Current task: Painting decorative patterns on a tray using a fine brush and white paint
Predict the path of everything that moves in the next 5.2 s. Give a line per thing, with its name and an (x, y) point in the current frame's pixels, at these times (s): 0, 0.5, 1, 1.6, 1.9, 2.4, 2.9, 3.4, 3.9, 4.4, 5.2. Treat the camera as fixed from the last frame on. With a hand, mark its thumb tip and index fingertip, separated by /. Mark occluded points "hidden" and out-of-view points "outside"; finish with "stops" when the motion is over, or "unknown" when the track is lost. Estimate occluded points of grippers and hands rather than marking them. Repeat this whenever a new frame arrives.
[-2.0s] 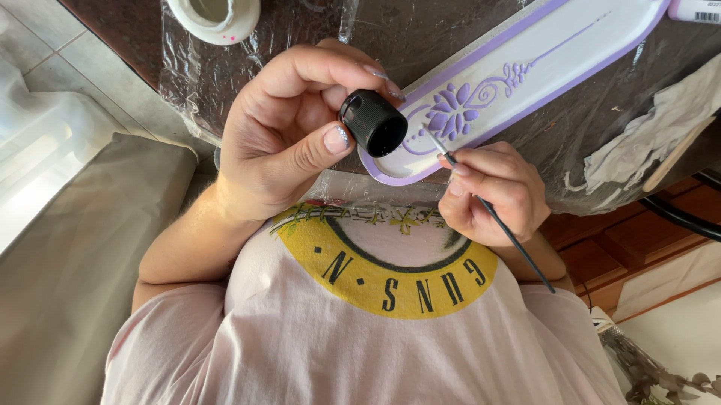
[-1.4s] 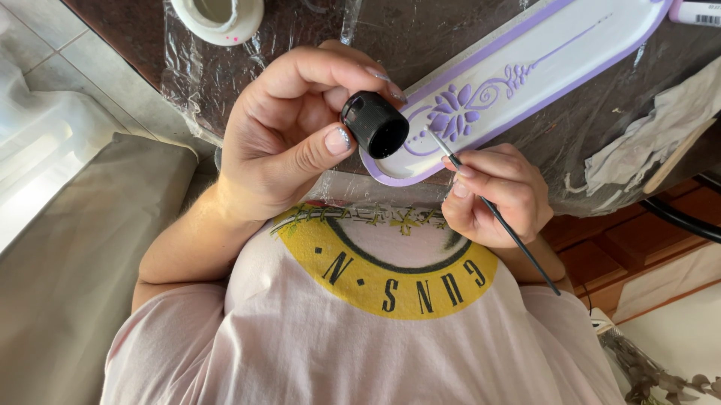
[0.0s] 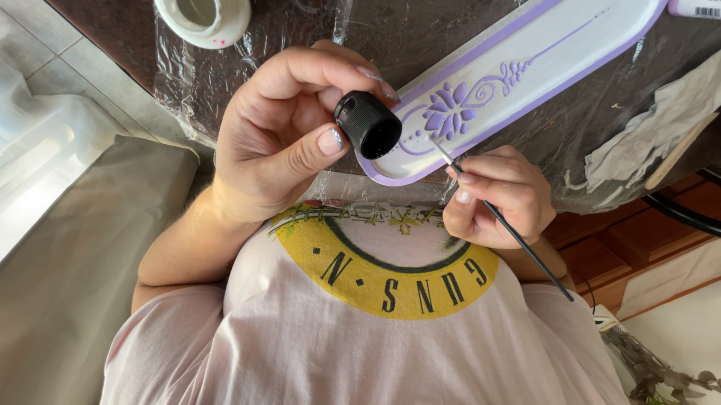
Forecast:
fine black paintbrush: (501, 219) (505, 222) (513, 221) (542, 189) (531, 192) (527, 194) (529, 192) (532, 193) (530, 197) (556, 172) (552, 165)
right hand: (466, 183)/(470, 178) (471, 189)/(477, 183) (473, 183)/(480, 177) (511, 160)/(514, 152) (499, 161)/(500, 153) (496, 162)/(497, 154) (497, 160)/(497, 151) (499, 161)/(500, 153) (497, 168)/(496, 158) (512, 154)/(508, 145) (507, 146)/(505, 144)

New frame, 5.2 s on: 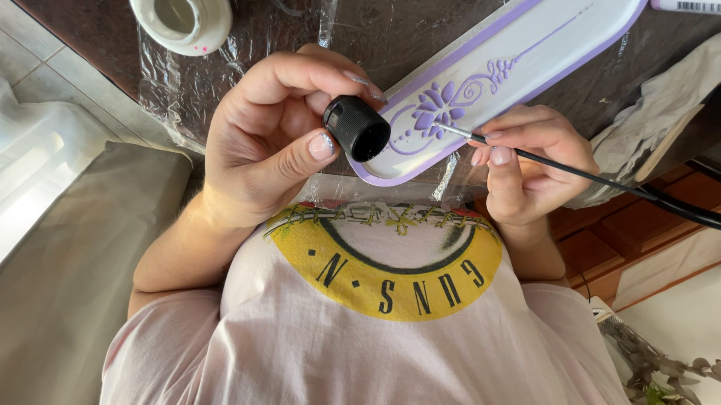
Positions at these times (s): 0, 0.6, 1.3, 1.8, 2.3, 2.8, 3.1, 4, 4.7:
fine black paintbrush: (544, 161) (547, 170) (559, 173) (530, 186) (530, 187) (526, 191) (530, 189) (527, 191) (528, 200)
right hand: (499, 143)/(497, 141) (499, 152)/(499, 149) (516, 157)/(512, 151) (488, 165)/(487, 162) (491, 168)/(491, 162) (485, 171)/(481, 164) (490, 170)/(492, 162) (489, 169)/(488, 161) (495, 177)/(494, 169)

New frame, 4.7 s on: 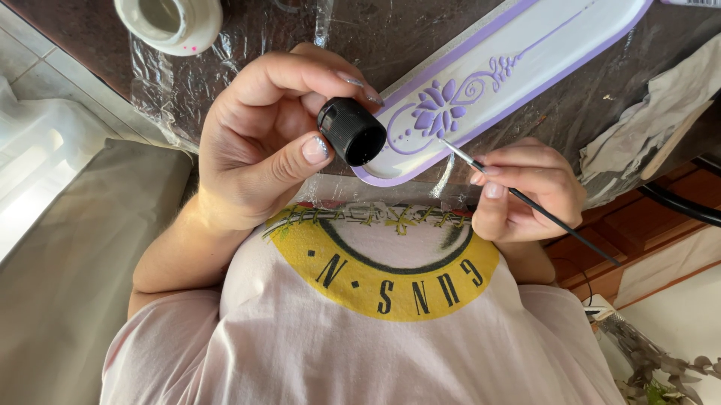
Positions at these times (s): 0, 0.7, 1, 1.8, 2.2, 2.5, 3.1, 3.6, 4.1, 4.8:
black bottle cap: (351, 130) (355, 135) (357, 135) (358, 137) (355, 135) (355, 137) (355, 136) (359, 138) (361, 140) (366, 143)
fine black paintbrush: (528, 201) (565, 191) (564, 191) (579, 178) (564, 183) (565, 183) (564, 185) (551, 200) (588, 141) (562, 88)
left hand: (323, 148)/(342, 85) (326, 150)/(347, 92) (328, 151)/(349, 94) (328, 151)/(349, 94) (325, 151)/(346, 93) (325, 152)/(346, 94) (327, 150)/(345, 92) (330, 152)/(351, 94) (333, 155)/(353, 97) (335, 158)/(357, 99)
right hand: (496, 178)/(495, 170) (505, 165)/(506, 156) (503, 163)/(510, 154) (528, 159)/(533, 152) (509, 159)/(512, 151) (511, 159)/(513, 151) (506, 160)/(510, 153) (494, 171)/(495, 161) (503, 132)/(503, 136) (504, 112)/(504, 109)

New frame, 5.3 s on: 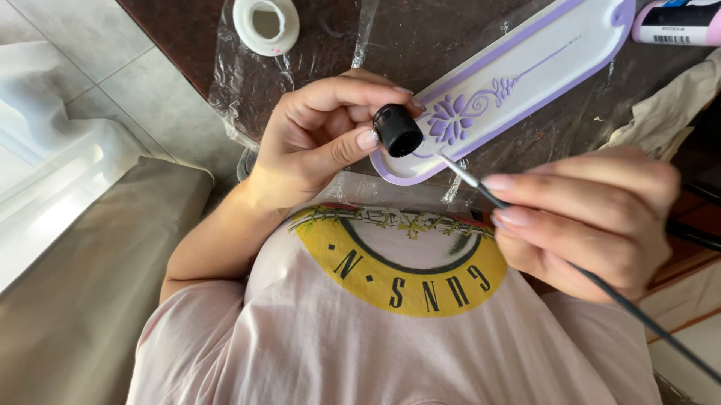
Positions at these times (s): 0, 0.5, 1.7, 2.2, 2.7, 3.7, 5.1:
black bottle cap: (398, 129) (394, 132) (352, 159) (354, 166) (357, 170) (358, 172) (368, 178)
fine black paintbrush: (575, 267) (531, 262) (578, 175) (583, 170) (573, 174) (589, 173) (546, 214)
left hand: (376, 138)/(398, 96) (373, 145)/(390, 98) (342, 165)/(349, 133) (344, 170)/(351, 140) (349, 177)/(354, 143) (349, 175)/(356, 145) (358, 183)/(364, 153)
right hand: (507, 227)/(518, 220) (462, 210)/(468, 200) (535, 149)/(521, 153) (540, 147)/(524, 149) (529, 152)/(514, 157) (546, 142)/(531, 143) (517, 171)/(503, 175)

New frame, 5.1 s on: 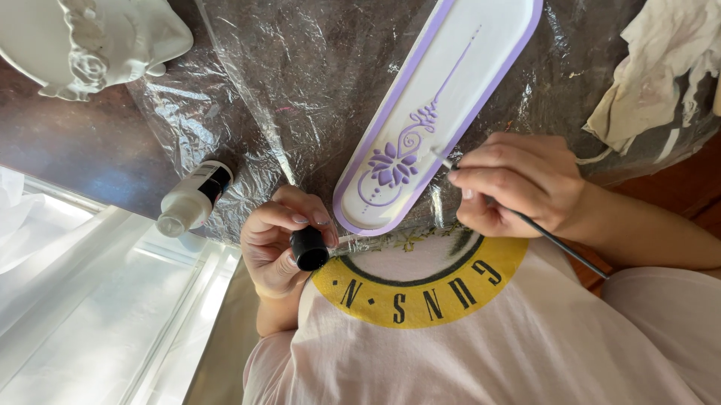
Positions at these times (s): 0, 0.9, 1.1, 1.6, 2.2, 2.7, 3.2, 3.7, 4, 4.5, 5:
fine black paintbrush: (519, 215) (516, 206) (517, 205) (514, 211) (505, 214) (507, 213) (514, 215) (546, 131) (526, 166) (517, 187) (518, 201)
right hand: (471, 177)/(455, 188) (463, 172)/(448, 171) (463, 171)/(447, 171) (464, 177)/(447, 178) (452, 181)/(438, 183) (458, 180)/(443, 181) (459, 183)/(449, 183) (457, 156)/(464, 150) (449, 166)/(450, 160) (442, 174)/(449, 167) (455, 161)/(463, 164)

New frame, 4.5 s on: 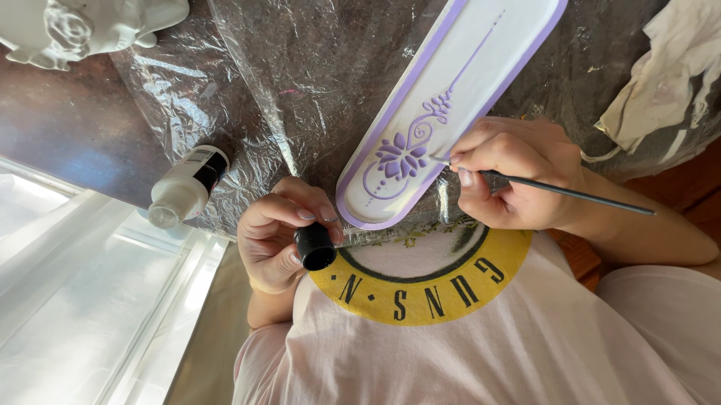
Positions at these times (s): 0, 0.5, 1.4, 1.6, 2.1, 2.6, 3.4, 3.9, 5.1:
fine black paintbrush: (541, 186) (540, 200) (546, 194) (544, 191) (573, 199) (526, 191) (526, 191) (532, 196) (522, 209)
right hand: (462, 169)/(468, 162) (476, 156)/(483, 160) (476, 153)/(483, 151) (478, 149)/(482, 148) (488, 160)/(488, 151) (479, 156)/(473, 150) (477, 155)/(469, 147) (482, 160)/(476, 154) (476, 173)/(463, 173)

